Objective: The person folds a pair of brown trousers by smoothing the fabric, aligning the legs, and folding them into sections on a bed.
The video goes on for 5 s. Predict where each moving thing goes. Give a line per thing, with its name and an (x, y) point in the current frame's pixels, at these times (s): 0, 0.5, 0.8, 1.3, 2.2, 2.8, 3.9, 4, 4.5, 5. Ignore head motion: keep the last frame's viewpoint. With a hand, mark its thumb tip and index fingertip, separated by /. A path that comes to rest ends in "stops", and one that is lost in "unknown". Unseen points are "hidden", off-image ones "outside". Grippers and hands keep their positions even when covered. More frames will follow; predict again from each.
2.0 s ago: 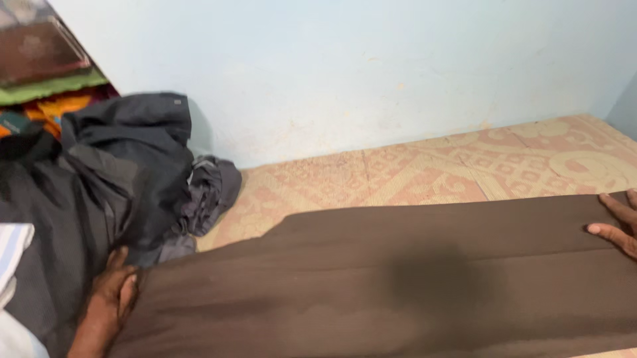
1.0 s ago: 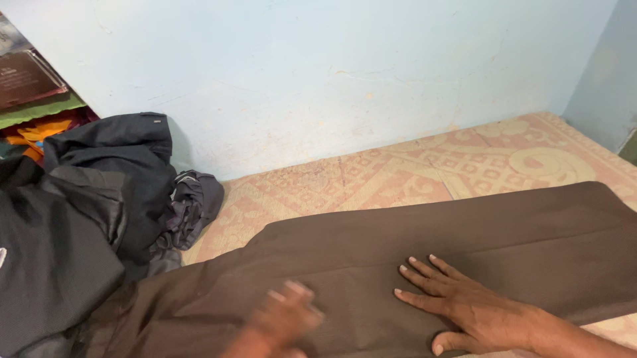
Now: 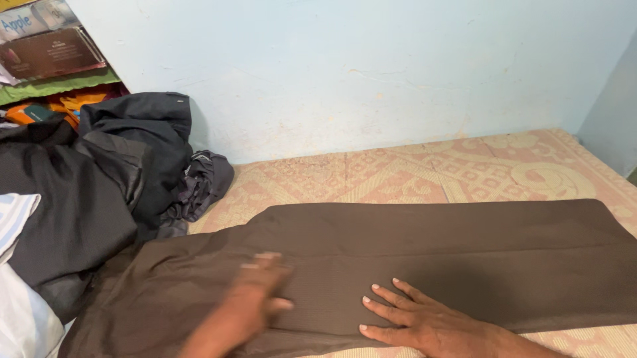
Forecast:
left hand: (282, 309)/(282, 272) (362, 241)/(358, 215) (361, 243)/(355, 217) outside/(466, 329) (325, 233)/(318, 208) (320, 231)/(310, 209) (322, 230)/(312, 208) (322, 230)/(312, 208) (327, 228)/(316, 204) (374, 248)/(371, 220)
right hand: outside/(368, 328) (400, 352)/(415, 344) (393, 332)/(401, 310) (374, 290)/(366, 247) (577, 223)/(609, 223) (593, 220)/(599, 209) outside outside (538, 229)/(558, 200) (583, 248)/(608, 222)

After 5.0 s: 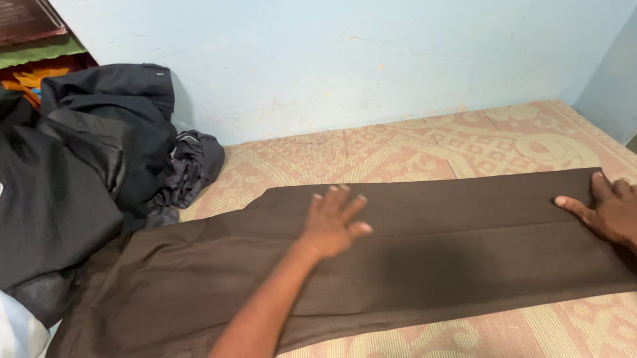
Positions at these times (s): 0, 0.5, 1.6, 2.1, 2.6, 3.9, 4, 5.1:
brown trousers: (348, 251) (326, 253) (318, 254) (335, 250) (359, 245) (364, 245) (362, 243) (371, 244)
left hand: (366, 226)/(359, 197) (304, 205)/(291, 188) (300, 205)/(285, 185) (328, 240)/(316, 201) (236, 223)/(212, 206) (277, 211)/(268, 204) (274, 209)/(266, 201) (323, 195)/(303, 178)
right hand: (554, 205)/(573, 179) (569, 197)/(598, 211) (447, 187)/(475, 183) unknown

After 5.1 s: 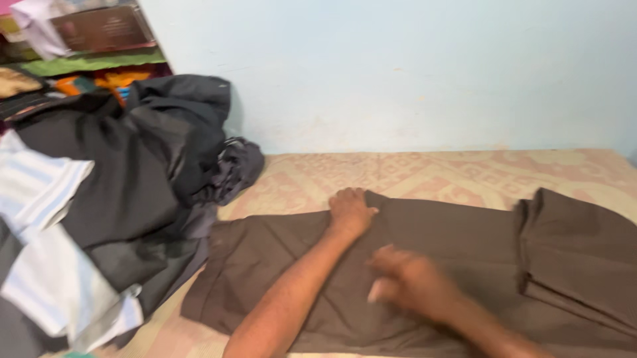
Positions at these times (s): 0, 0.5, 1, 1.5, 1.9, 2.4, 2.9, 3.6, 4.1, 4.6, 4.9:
brown trousers: (418, 271) (420, 267) (418, 267) (412, 269) (385, 263) (383, 268) (386, 268) (385, 263) (387, 265) (397, 265) (396, 265)
left hand: (377, 212)/(361, 193) (286, 230)/(268, 208) (228, 235)/(211, 241) (233, 247)/(237, 245) (200, 234)/(193, 229) (195, 242)/(185, 236) (354, 290)/(362, 262) (374, 219)/(359, 196) stops
right hand: (378, 293)/(377, 255) (413, 257)/(420, 220) (414, 258)/(421, 223) (414, 257)/(422, 223) (413, 267)/(421, 223) (366, 336)/(367, 267) (362, 353)/(369, 270) (363, 331)/(360, 268) (476, 232)/(505, 206) (401, 283)/(400, 233) (461, 243)/(467, 208)

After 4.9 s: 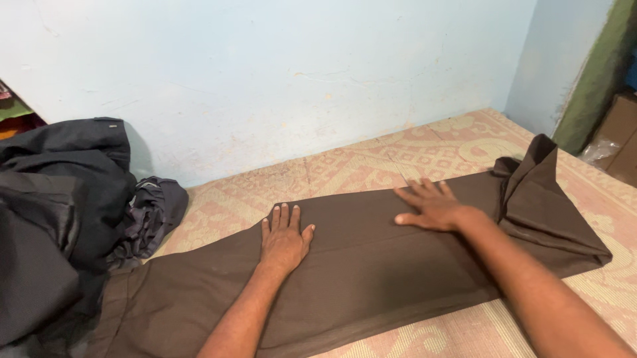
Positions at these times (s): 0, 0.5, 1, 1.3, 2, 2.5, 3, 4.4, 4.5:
brown trousers: (343, 264) (343, 261) (343, 264) (346, 262) (350, 264) (349, 262) (342, 266) (336, 257) (315, 254)
left hand: (313, 225)/(296, 205) (443, 350)/(447, 299) (438, 347)/(458, 312) (401, 294)/(391, 263) (242, 310)/(216, 282) (317, 232)/(313, 209) (300, 217)/(291, 203) (258, 206)/(256, 210) (239, 195)/(236, 200)
right hand: (394, 223)/(392, 189) (383, 218)/(400, 185) (351, 257)/(356, 227) (352, 232)/(357, 223) (323, 330)/(322, 263) outside/(292, 324) (353, 340)/(347, 308) (384, 307)/(392, 309) (367, 296)/(367, 288)

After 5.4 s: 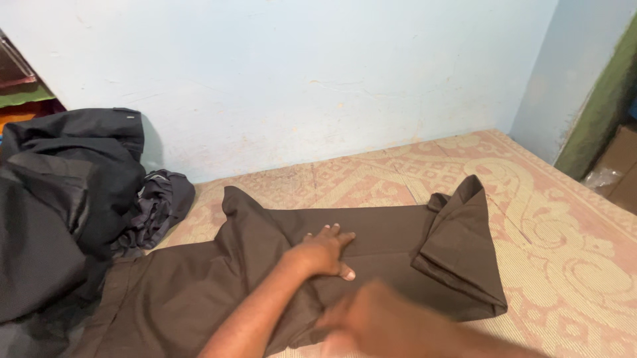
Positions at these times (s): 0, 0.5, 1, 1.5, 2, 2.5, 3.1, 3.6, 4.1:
brown trousers: (304, 268) (308, 269) (302, 263) (305, 266) (313, 266) (317, 268) (315, 267) (320, 267) (323, 266)
left hand: (349, 276)/(350, 231) (299, 223)/(304, 204) (281, 217)/(277, 208) (331, 271)/(337, 223) (333, 277)/(340, 225) (336, 275)/(342, 225) (337, 276)/(343, 225) (343, 282)/(343, 224) (363, 280)/(345, 222)
right hand: (340, 339)/(331, 322) (466, 199)/(498, 203) (471, 183)/(482, 169) (348, 300)/(346, 241) (481, 201)/(510, 201) (486, 197)/(503, 183) (459, 194)/(480, 177) (418, 229)/(426, 192) (457, 211)/(459, 185)

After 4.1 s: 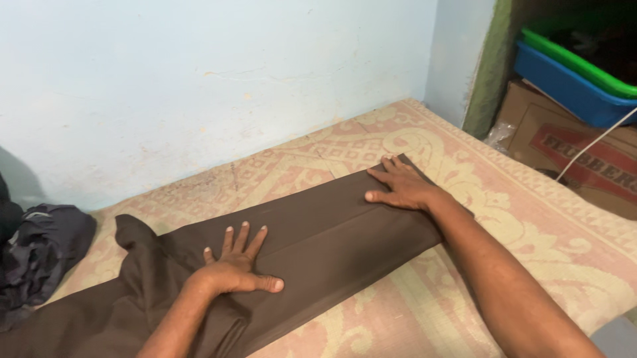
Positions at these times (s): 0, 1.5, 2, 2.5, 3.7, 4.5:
left hand: (284, 290)/(263, 230) (291, 228)/(270, 209) (290, 231)/(270, 210) stops
right hand: (370, 196)/(372, 168) (357, 220)/(361, 181) (370, 194)/(377, 165) (297, 322)/(288, 252) (326, 238)/(324, 194) (372, 195)/(375, 160)

